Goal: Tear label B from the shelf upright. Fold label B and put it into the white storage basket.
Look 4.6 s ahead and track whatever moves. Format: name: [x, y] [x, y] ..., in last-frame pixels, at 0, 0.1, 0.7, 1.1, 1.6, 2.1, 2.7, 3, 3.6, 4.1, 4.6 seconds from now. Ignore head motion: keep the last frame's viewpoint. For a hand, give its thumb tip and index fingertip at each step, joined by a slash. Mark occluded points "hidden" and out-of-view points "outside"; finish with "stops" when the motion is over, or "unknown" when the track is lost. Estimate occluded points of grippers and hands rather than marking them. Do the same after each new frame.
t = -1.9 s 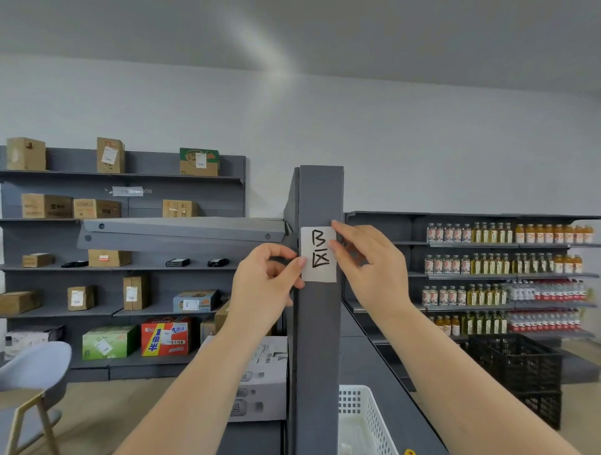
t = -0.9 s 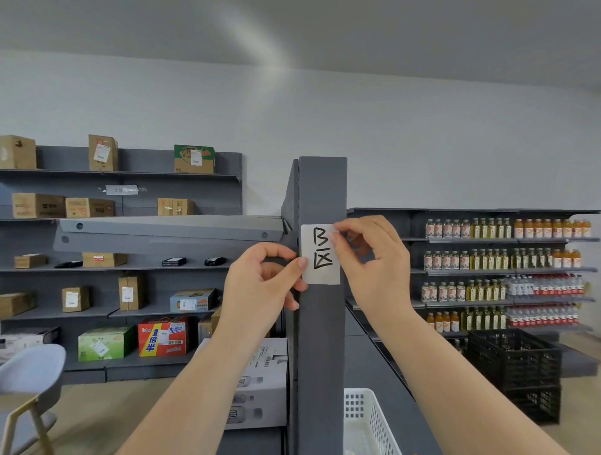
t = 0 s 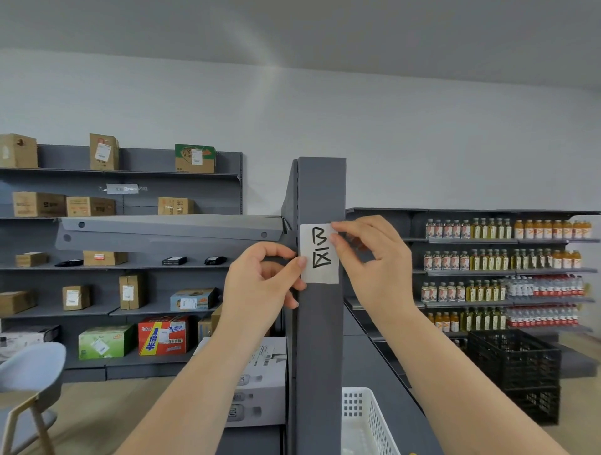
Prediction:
white label marked B: [319, 253] [319, 253] [317, 253] [316, 254] [322, 280] [351, 317] [393, 347] [413, 373] [430, 387] [435, 402] [434, 418]
left hand: [303, 254]/[293, 255] [303, 254]/[294, 255] [301, 258]/[291, 257] [295, 260]/[286, 256] [283, 255]/[287, 256] [338, 272]/[372, 327] [391, 338]/[381, 335] [415, 364]/[403, 364] [424, 389]/[424, 388] [426, 397]/[404, 376] [433, 414]/[409, 392]
right hand: [334, 233]/[333, 224] [332, 229]/[334, 228] [341, 220]/[339, 227] [341, 240]/[336, 239] [363, 280]/[351, 280] [378, 293]/[373, 294] [405, 340]/[402, 342] [423, 376]/[425, 373] [428, 393]/[439, 374] [444, 405]/[442, 396] [439, 424]/[435, 411]

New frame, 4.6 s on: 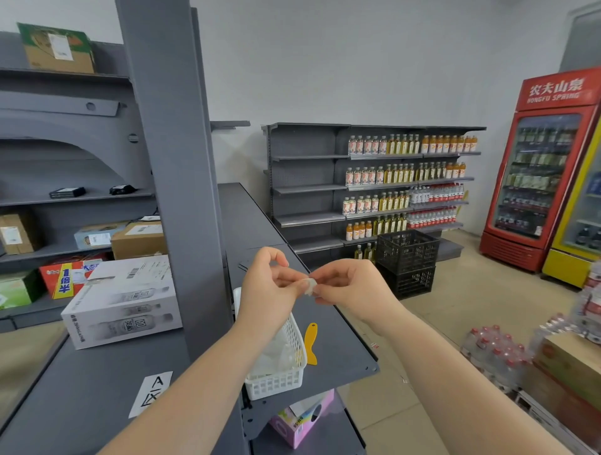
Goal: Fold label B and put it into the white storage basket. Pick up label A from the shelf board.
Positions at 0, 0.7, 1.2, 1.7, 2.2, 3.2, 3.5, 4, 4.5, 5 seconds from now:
white label marked B: [310, 286] [303, 301] [291, 325] hidden hidden hidden hidden hidden hidden hidden
white label marked A: [150, 394] [150, 394] [150, 394] [150, 394] [150, 394] [150, 394] [133, 428] [145, 404] [194, 373] [246, 359]
left hand: [308, 283]/[287, 268] [303, 298]/[290, 285] [280, 310]/[283, 287] [268, 338]/[279, 318] [244, 369]/[257, 345] outside/[71, 444] [111, 438]/[122, 449] [116, 392]/[125, 392] [156, 345]/[172, 343] [217, 338]/[235, 336]
right hand: [313, 290]/[312, 281] [310, 302]/[309, 301] [292, 329]/[297, 326] [281, 336]/[278, 336] [257, 375]/[262, 381] [133, 433]/[130, 417] [148, 451]/[135, 451] [147, 427]/[143, 419] [182, 355]/[184, 341] [236, 340]/[235, 328]

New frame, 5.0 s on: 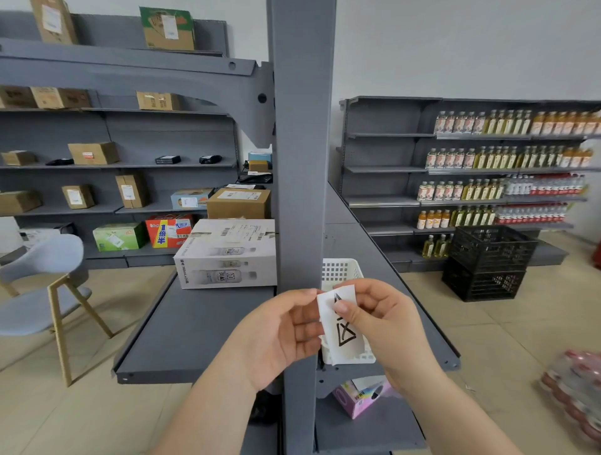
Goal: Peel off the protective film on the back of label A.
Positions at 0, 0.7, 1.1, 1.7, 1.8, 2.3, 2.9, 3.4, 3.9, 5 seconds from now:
white label marked A: [341, 324] [346, 327] [343, 327] [342, 326] [343, 326] [342, 327] [334, 319] [330, 309] [327, 306] [330, 297]
left hand: [319, 298]/[334, 300] [328, 301]/[344, 303] [328, 296]/[343, 300] [329, 295]/[342, 301] [328, 296]/[342, 305] [318, 296]/[339, 310] [324, 291]/[344, 301] [322, 290]/[332, 300] [317, 287]/[327, 301] [332, 283]/[339, 294]

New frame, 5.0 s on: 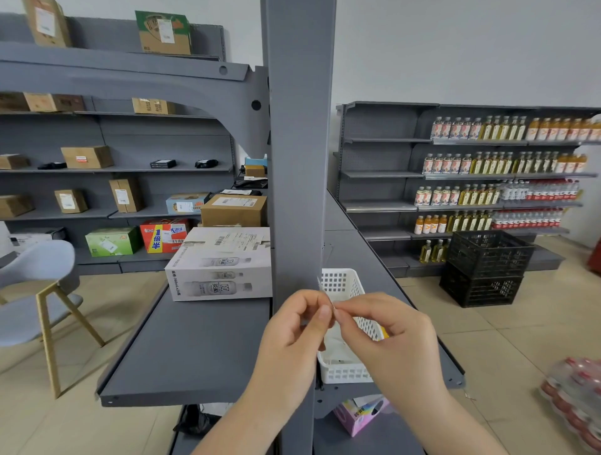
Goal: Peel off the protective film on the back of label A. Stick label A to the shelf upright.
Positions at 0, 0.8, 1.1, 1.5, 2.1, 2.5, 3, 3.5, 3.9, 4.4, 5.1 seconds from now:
white label marked A: [330, 317] [327, 311] [325, 310] [329, 315] [325, 320] [313, 319] [294, 325] [286, 336] [291, 332] [430, 294] [398, 294]
translucent backing film: hidden hidden hidden hidden hidden hidden hidden hidden [285, 351] [329, 359] [362, 341]
left hand: [332, 306]/[340, 317] [329, 311]/[341, 314] [327, 313]/[339, 317] [326, 314]/[335, 318] [320, 320]/[327, 322] [311, 320]/[316, 326] [288, 324]/[296, 327] [279, 328]/[286, 334] [274, 333]/[281, 337] [309, 357]/[316, 358] [361, 307]/[356, 303]
right hand: [334, 314]/[330, 307] [339, 315]/[333, 302] [340, 315]/[334, 307] [336, 313]/[329, 307] [328, 317]/[324, 318] [317, 320]/[311, 319] [297, 321]/[292, 321] [292, 325]/[284, 331] [313, 320]/[300, 324] [458, 308]/[451, 304] [427, 299]/[419, 300]

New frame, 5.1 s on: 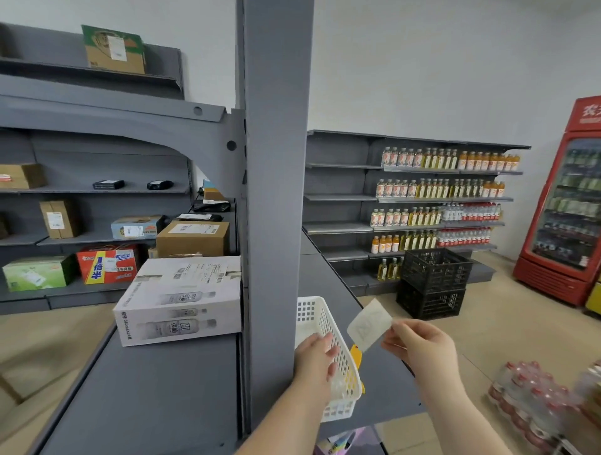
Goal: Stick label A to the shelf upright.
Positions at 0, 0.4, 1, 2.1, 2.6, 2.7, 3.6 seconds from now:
white label marked A: [370, 325] [356, 312] [349, 264] [282, 137] stops
left hand: [334, 339]/[328, 334] [367, 341]/[354, 306] [341, 268]/[341, 269] [263, 138]/[265, 174] [265, 135]/[256, 174] [264, 138]/[245, 183] [261, 116]/[237, 65]
right hand: [397, 328]/[389, 329] [380, 313]/[374, 316] [371, 231]/[366, 237] [304, 99]/[304, 107] [300, 100]/[300, 108] [297, 102]/[299, 100] [287, 125]/[307, 133]

